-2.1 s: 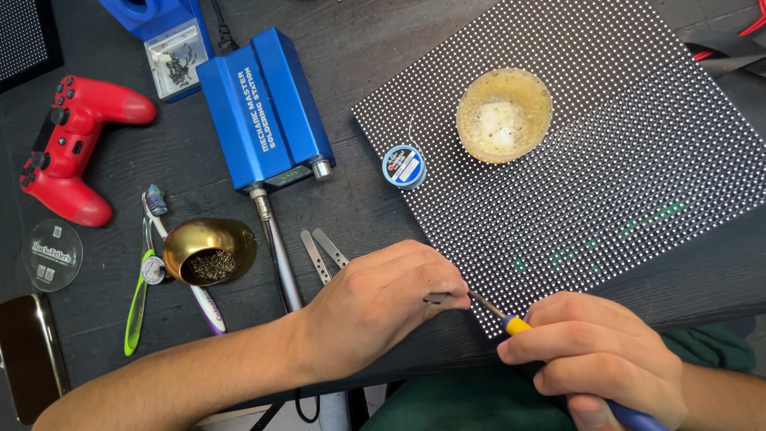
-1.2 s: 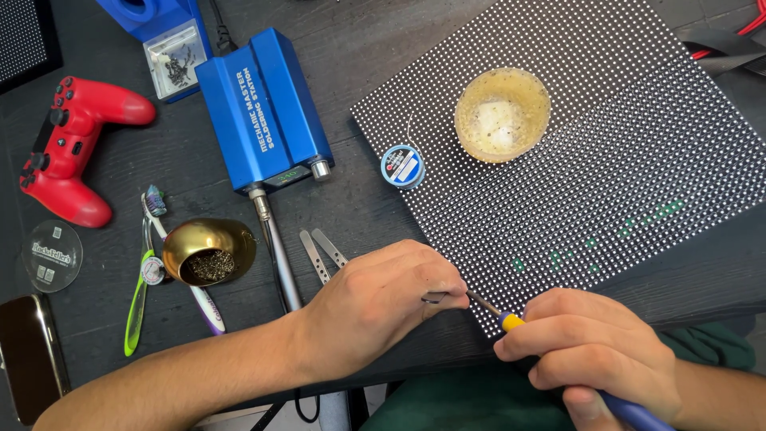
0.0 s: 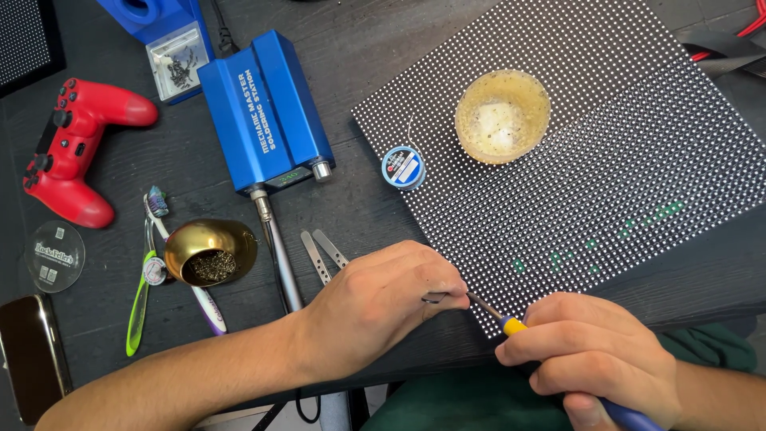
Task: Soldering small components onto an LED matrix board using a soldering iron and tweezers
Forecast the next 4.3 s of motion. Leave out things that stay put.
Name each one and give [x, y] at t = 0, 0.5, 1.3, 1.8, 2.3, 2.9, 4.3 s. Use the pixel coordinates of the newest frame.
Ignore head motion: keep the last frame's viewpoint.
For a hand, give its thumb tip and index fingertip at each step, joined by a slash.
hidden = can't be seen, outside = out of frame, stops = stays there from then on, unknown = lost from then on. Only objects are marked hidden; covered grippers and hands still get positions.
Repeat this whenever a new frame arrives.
blue and yellow soldering iron: [515, 327] [514, 327] [514, 326] [530, 330] [538, 331] [547, 333] [564, 312]
dark metal tweezers: [438, 297] [438, 297] [439, 296] [439, 296] [410, 257] [410, 246] [427, 303]
left hand: [460, 305]/[460, 292] [462, 304]/[458, 292] [460, 305]/[460, 292] [461, 305]/[460, 293] [439, 278]/[434, 265] [392, 283]/[377, 257] [375, 301]/[365, 300]
right hand: [581, 405]/[537, 386] [581, 402]/[537, 384] [577, 400]/[536, 385] [607, 412]/[555, 389] [619, 427]/[568, 389] [577, 398]/[585, 392] [567, 376]/[569, 372]

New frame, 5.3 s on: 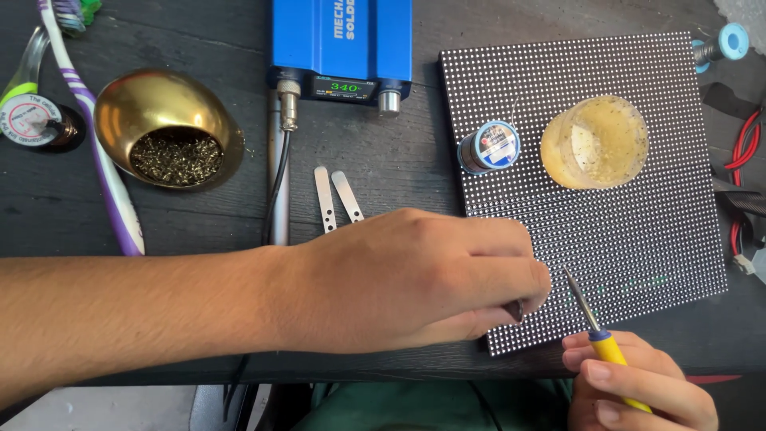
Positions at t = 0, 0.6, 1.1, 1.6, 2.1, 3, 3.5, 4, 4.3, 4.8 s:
blue and yellow soldering iron: [610, 352] [620, 332] [641, 337] [671, 345] [729, 361] [702, 355] [693, 353] [655, 334] [628, 300] [662, 330]
dark metal tweezers: [515, 310] [433, 235] [410, 222] stops
purple and white toothbrush: [90, 123] [90, 123] [90, 123] [50, 107] [371, 166] [382, 283] [365, 267] [329, 178] outside outside
left hand: [505, 315]/[518, 307] [470, 272]/[492, 194] outside outside [348, 196]/[445, 175] [532, 329]/[541, 320] [507, 312]/[508, 307] [402, 203]/[389, 212] outside outside
right hand: [605, 417]/[603, 409] [607, 367]/[593, 334] unknown

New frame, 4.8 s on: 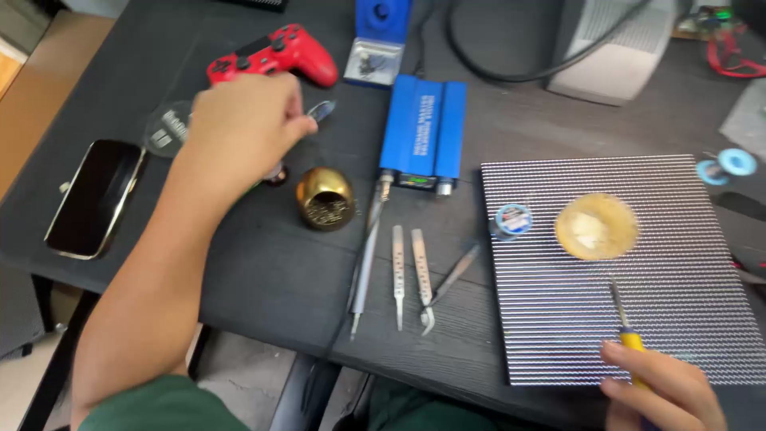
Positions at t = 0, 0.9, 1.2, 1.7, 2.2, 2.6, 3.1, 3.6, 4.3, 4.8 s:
blue and yellow soldering iron: [633, 345] [431, 308] [425, 294] [457, 338] [472, 337] [476, 335] [482, 336] stops
purple and white toothbrush: [269, 150] [255, 133] stops
blue solder wire spool with label: [511, 221] [511, 221] [513, 217] [562, 332] [562, 351] stops
left hand: [311, 122]/[291, 119] [376, 375]/[382, 350] [367, 350]/[357, 343] [377, 386]/[379, 371] [404, 358]/[406, 351] [403, 350]/[406, 345] [407, 349]/[414, 342] stops
right hand: [620, 394]/[611, 382] [515, 290]/[543, 214] [499, 243]/[514, 204] [569, 346]/[553, 324] [583, 364]/[568, 336] [591, 360]/[577, 335] [593, 360]/[579, 335] [592, 357]/[580, 336] [596, 357]/[581, 337] [599, 358]/[584, 338]

